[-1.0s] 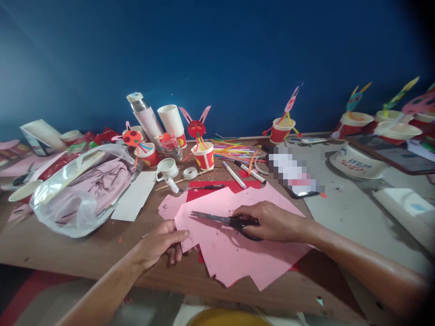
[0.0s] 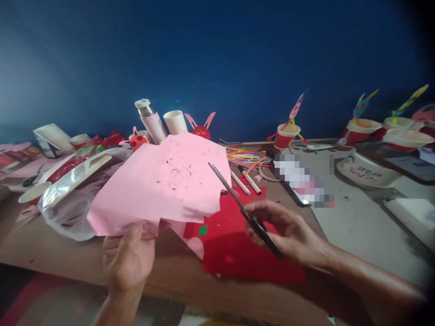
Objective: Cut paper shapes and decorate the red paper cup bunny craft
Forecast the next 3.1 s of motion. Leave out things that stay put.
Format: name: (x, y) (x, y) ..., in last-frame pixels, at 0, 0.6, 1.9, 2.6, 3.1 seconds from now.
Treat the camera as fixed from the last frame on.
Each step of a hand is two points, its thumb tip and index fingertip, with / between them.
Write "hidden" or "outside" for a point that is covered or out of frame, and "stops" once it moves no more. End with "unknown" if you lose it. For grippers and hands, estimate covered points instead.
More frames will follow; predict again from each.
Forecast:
black-handled scissors: (247, 216) (241, 227) (235, 235) (238, 235) (234, 246)
large pink paper sheet: (167, 184) (220, 193) (216, 184) (213, 179) (217, 185)
orange paper offcut: hidden hidden (234, 214) (228, 205) (229, 207)
left hand: (147, 221)/(151, 227) (210, 227)/(209, 234) (204, 206)/(204, 212) (189, 199)/(186, 202) (186, 201)/(180, 201)
right hand: (254, 236)/(244, 215) (245, 253)/(239, 237) (244, 254)/(240, 256) (251, 259)/(249, 249) (251, 254)/(244, 248)

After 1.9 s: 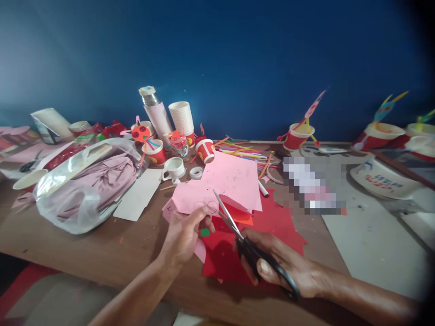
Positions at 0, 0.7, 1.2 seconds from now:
black-handled scissors: (245, 243) (245, 240) (241, 252)
orange paper offcut: (243, 219) (238, 209) (239, 210)
left hand: (211, 207)/(210, 213) (195, 199)/(191, 201) (191, 200)/(185, 200)
right hand: (259, 269)/(249, 266) (260, 268)/(257, 257) (260, 263)/(252, 255)

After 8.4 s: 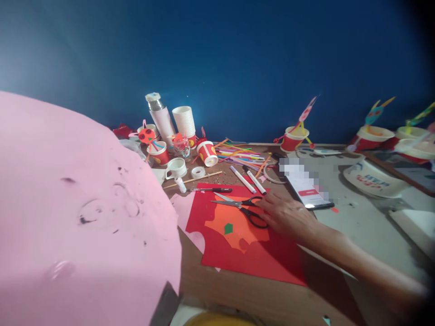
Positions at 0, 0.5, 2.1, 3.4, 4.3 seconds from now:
black-handled scissors: (241, 206) (250, 205) (292, 278) (242, 222) (238, 221)
large pink paper sheet: hidden (218, 105) (219, 201) (231, 191) (230, 191)
right hand: (264, 211)/(258, 209) (257, 213)/(250, 204) (308, 301)/(283, 275) (254, 259)/(238, 248) (248, 263)/(244, 253)

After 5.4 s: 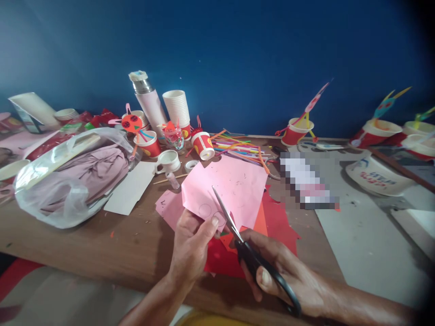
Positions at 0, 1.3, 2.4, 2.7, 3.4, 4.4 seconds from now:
black-handled scissors: (241, 244) (241, 252) (258, 234) (252, 235) (253, 237) (267, 238)
large pink paper sheet: (228, 191) (228, 195) (242, 176) (238, 178) (235, 179) (243, 175)
left hand: (219, 215)/(218, 215) (216, 221)/(213, 221) (236, 196)/(240, 203) (230, 200)/(234, 210) (228, 202)/(230, 212) (232, 201)/(234, 205)
right hand: (246, 276)/(244, 264) (251, 293)/(231, 269) (260, 281)/(241, 238) (258, 279)/(240, 238) (261, 285)/(245, 250) (281, 294)/(261, 261)

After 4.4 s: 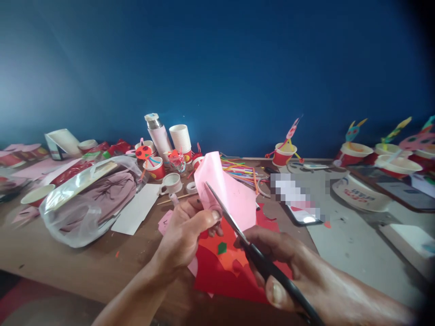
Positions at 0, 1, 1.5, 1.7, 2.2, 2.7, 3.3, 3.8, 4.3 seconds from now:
black-handled scissors: (247, 244) (245, 239) (245, 239) (244, 238) (244, 236) (243, 241) (243, 237) stops
large pink paper sheet: (226, 194) (228, 193) (229, 195) (229, 196) (233, 196) (233, 199) stops
left hand: (219, 214)/(221, 217) (220, 214)/(217, 224) (217, 215)/(216, 222) (218, 214)/(214, 220) (218, 203)/(222, 209) (216, 209)/(216, 219) stops
right hand: (257, 288)/(243, 264) (258, 285)/(240, 262) (250, 280)/(239, 256) (250, 279)/(238, 256) (248, 282)/(232, 244) (253, 291)/(238, 257) (255, 285)/(239, 257) (255, 285)/(239, 258) (251, 285)/(232, 252)

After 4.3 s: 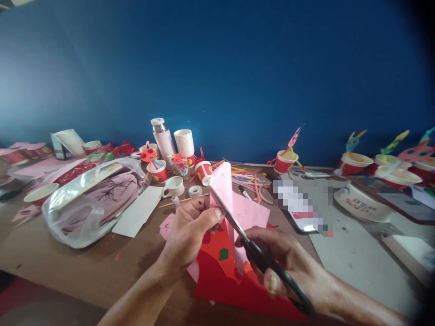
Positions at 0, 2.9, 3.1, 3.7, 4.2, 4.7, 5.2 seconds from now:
black-handled scissors: (247, 242) (225, 214) (222, 216) (219, 222) stops
large pink paper sheet: (237, 206) (254, 236) stops
small pink paper cutout: hidden hidden (193, 196) (202, 195) (202, 197) stops
left hand: (221, 212)/(223, 217) (209, 212)/(210, 217) (202, 198)/(206, 203) (206, 197)/(206, 202) (206, 201)/(205, 204) (205, 201)/(204, 206) (204, 202)/(202, 206)
right hand: (257, 290)/(237, 257) (225, 223)/(216, 222) (222, 226)/(215, 222) (221, 233)/(216, 232) (221, 234)/(216, 232) (219, 236)/(214, 232) (219, 237)/(212, 232)

